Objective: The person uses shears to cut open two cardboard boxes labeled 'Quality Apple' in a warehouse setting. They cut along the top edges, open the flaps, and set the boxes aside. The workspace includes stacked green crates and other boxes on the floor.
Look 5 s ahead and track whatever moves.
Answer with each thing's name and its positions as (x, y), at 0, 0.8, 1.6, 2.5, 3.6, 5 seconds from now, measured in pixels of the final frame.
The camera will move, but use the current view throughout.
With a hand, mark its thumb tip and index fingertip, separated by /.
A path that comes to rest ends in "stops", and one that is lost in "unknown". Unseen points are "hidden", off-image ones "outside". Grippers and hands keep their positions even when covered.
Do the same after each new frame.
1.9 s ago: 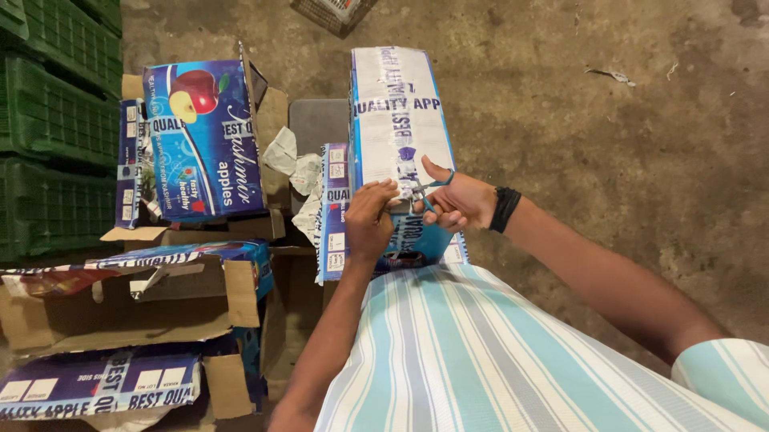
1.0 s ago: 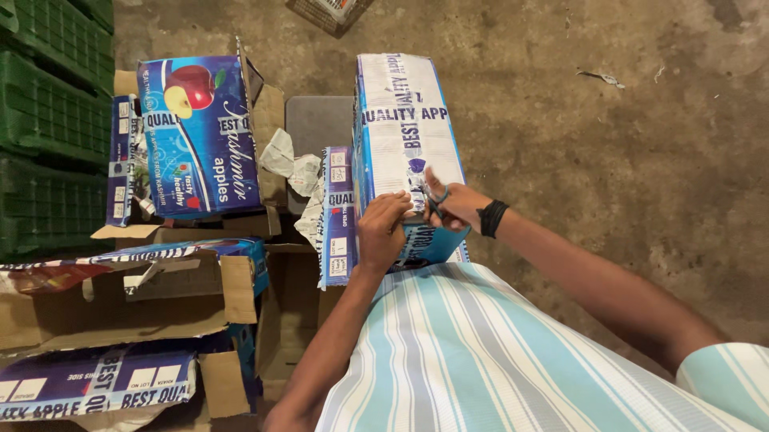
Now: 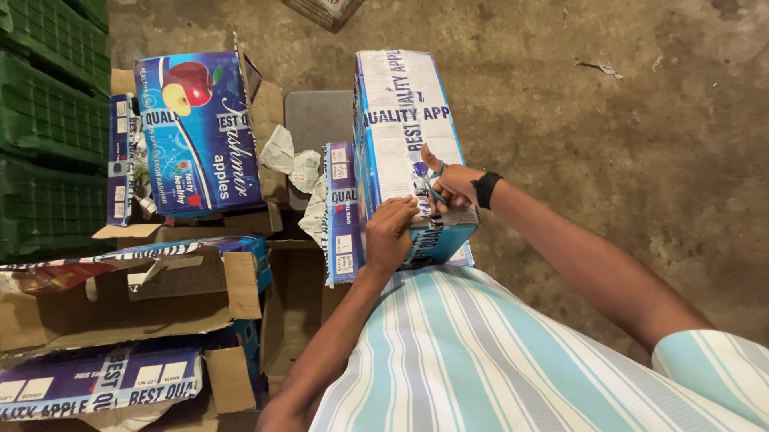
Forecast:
blue and white apple carton: (406, 161) (413, 165) (405, 167) (406, 167) (403, 159) (436, 159)
blue-handled scissors: (430, 187) (434, 184) (424, 168) (426, 164) (449, 184) (473, 179)
left hand: (408, 217)/(416, 208) (411, 219)/(419, 208) (407, 222)/(418, 211) (408, 221)/(418, 211) (401, 207)/(409, 194) (419, 202)/(429, 193)
right hand: (428, 149)/(438, 210) (431, 140)/(433, 196) (419, 127)/(421, 183) (412, 131)/(429, 171) (431, 190)/(443, 172) (462, 173)/(454, 164)

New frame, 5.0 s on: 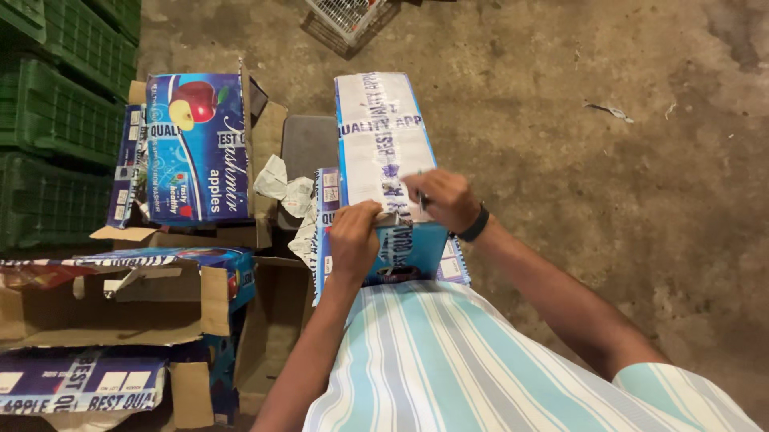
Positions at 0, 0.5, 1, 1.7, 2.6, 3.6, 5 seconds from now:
blue and white apple carton: (387, 175) (386, 181) (375, 181) (371, 184) (363, 180) (361, 186) (361, 188)
blue-handled scissors: (423, 198) (431, 177) (425, 186) (417, 193) (371, 184) (363, 152) (373, 159)
left hand: (370, 216)/(377, 207) (391, 241)/(387, 195) (354, 245)/(362, 216) (348, 239)/(350, 219) (350, 226)/(350, 215) (357, 238)/(358, 226) (387, 248)/(387, 239)
right hand: (414, 192)/(403, 181) (412, 177)/(428, 160) (402, 196)/(418, 173) (394, 196)/(406, 181) (366, 142)/(372, 190) (358, 109)/(368, 166) (354, 140)/(377, 171)

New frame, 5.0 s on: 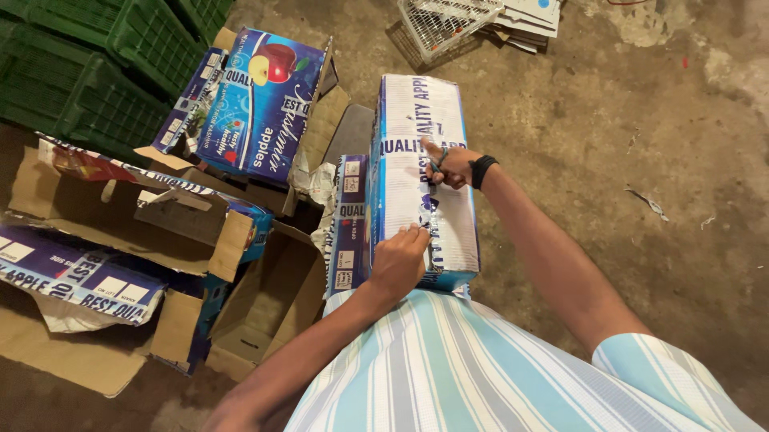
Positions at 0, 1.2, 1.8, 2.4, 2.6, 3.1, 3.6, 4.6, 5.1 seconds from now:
blue and white apple carton: (418, 182) (417, 185) (419, 190) (424, 200) (422, 199) (417, 204) (413, 200) (431, 169) (436, 168)
blue-handled scissors: (434, 164) (445, 208) (437, 225) (430, 232) (421, 226) (419, 234) (417, 235) (435, 219) (443, 219)
left hand: (421, 246)/(424, 237) (399, 234)/(403, 224) (392, 237)/(396, 228) (394, 261)/(395, 253) (398, 272)/(396, 257) (387, 199)/(414, 196) (392, 201)/(417, 203) (426, 188)/(428, 181) (431, 185)/(402, 156)
right hand: (423, 141)/(432, 177) (426, 214)/(424, 211) (422, 231)/(424, 221) (426, 240)/(421, 223) (413, 236)/(417, 221) (406, 240)/(413, 225) (406, 243)/(415, 229) (422, 230)/(432, 214) (428, 228)/(430, 206)

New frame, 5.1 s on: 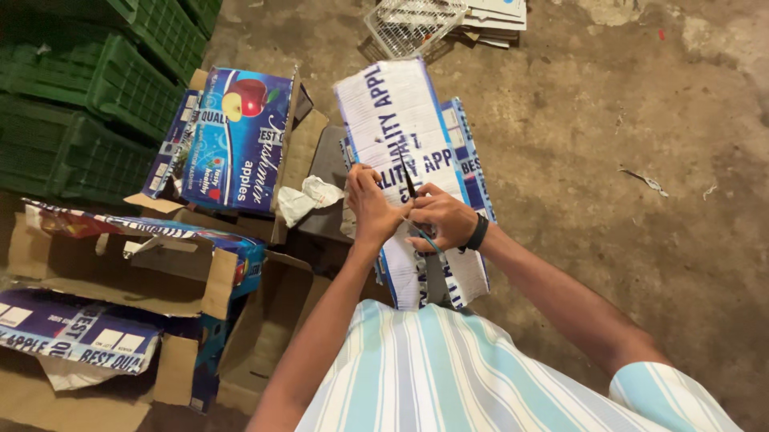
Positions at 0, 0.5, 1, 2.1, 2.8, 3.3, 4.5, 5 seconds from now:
blue and white apple carton: (411, 184) (426, 194) (424, 194) (426, 194) (414, 208) (416, 208) (414, 201) (392, 211)
blue-handled scissors: (424, 234) (424, 233) (446, 228) (432, 172) (418, 175) (417, 168) (463, 168) (428, 199)
left hand: (410, 200)/(377, 176) (427, 199)/(375, 178) (428, 203)/(376, 170) (410, 210)/(397, 196) (409, 204)/(412, 201) (412, 208)/(411, 206) (398, 203)/(402, 204) (386, 217)/(363, 190)
right hand: (410, 244)/(410, 222) (412, 246)/(419, 228) (431, 242)/(435, 232) (441, 133)/(430, 189) (400, 160)/(417, 188) (395, 151)/(418, 187) (434, 180)/(464, 168) (403, 208)/(433, 195)

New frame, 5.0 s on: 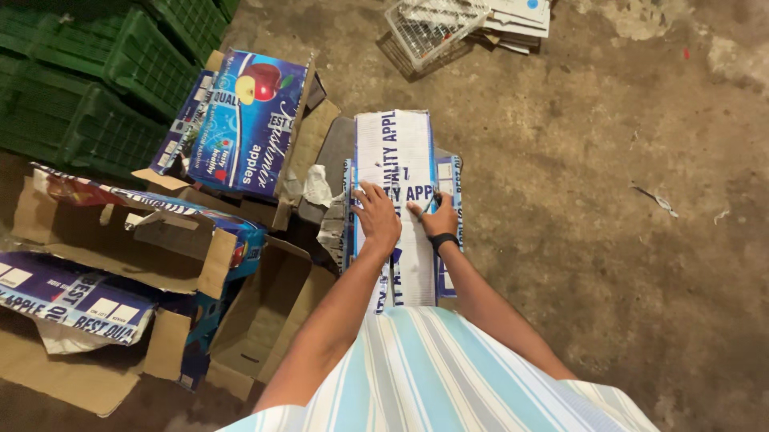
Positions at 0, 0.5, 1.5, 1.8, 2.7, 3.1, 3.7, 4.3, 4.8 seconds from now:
blue and white apple carton: (396, 209) (401, 215) (408, 219) (410, 215) (397, 180) (396, 182) (397, 185) (385, 197) (393, 224)
blue-handled scissors: (434, 200) (439, 210) hidden hidden (459, 181) (444, 138) (425, 160) (446, 201) (429, 253)
left hand: (390, 214)/(369, 186) (388, 200)/(364, 180) (381, 190)/(369, 188) (386, 183)/(375, 179) (359, 146)/(351, 143) (401, 142)/(386, 115) (350, 74)/(351, 76) (315, 141)/(314, 139) (315, 184)/(316, 181)
right hand: (408, 207)/(439, 197) (415, 215)/(441, 204) (401, 238)/(452, 209) (413, 233)/(456, 207) (450, 189)/(456, 177) (436, 152)/(445, 144) (425, 170)/(433, 154) (436, 204)/(441, 185) (432, 259)/(412, 246)

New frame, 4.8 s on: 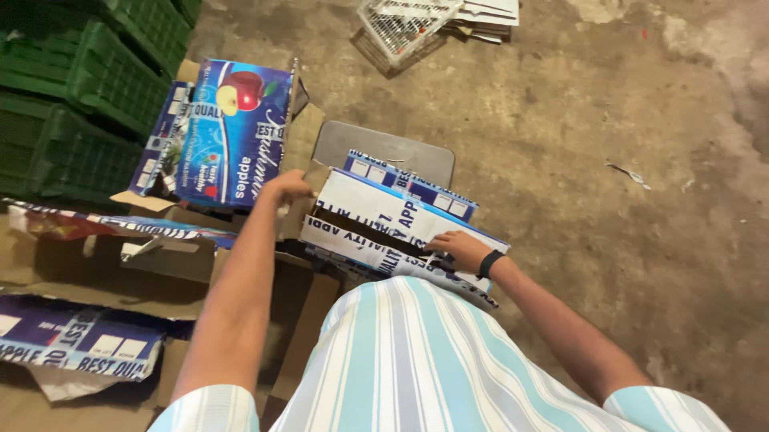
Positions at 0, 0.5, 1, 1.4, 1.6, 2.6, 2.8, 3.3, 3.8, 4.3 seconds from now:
blue and white apple carton: (399, 228) (397, 232) (409, 240) (415, 236) (405, 246) (437, 263) (436, 264) (431, 272) (449, 250) (499, 211)
blue-handled scissors: (441, 256) (440, 265) (472, 250) (522, 225) (523, 247) (460, 289) (477, 289) (559, 312) (543, 297) (591, 284)
left hand: (311, 193)/(312, 190) (316, 187)/(312, 184) (312, 187)/(306, 179) (297, 180)/(303, 182) (289, 180)/(293, 182) (454, 219)/(463, 223) (448, 222)/(459, 222) (431, 239)/(428, 239) (480, 200)/(476, 204) (509, 128)/(509, 135)
right hand: (445, 261)/(424, 250) (437, 278)/(417, 257) (462, 259)/(454, 254) (495, 236)/(506, 236) (496, 269)/(503, 266) (445, 320)/(449, 317) (455, 309)/(453, 299) (542, 342)/(537, 278) (514, 316)/(541, 266) (549, 289)/(584, 237)

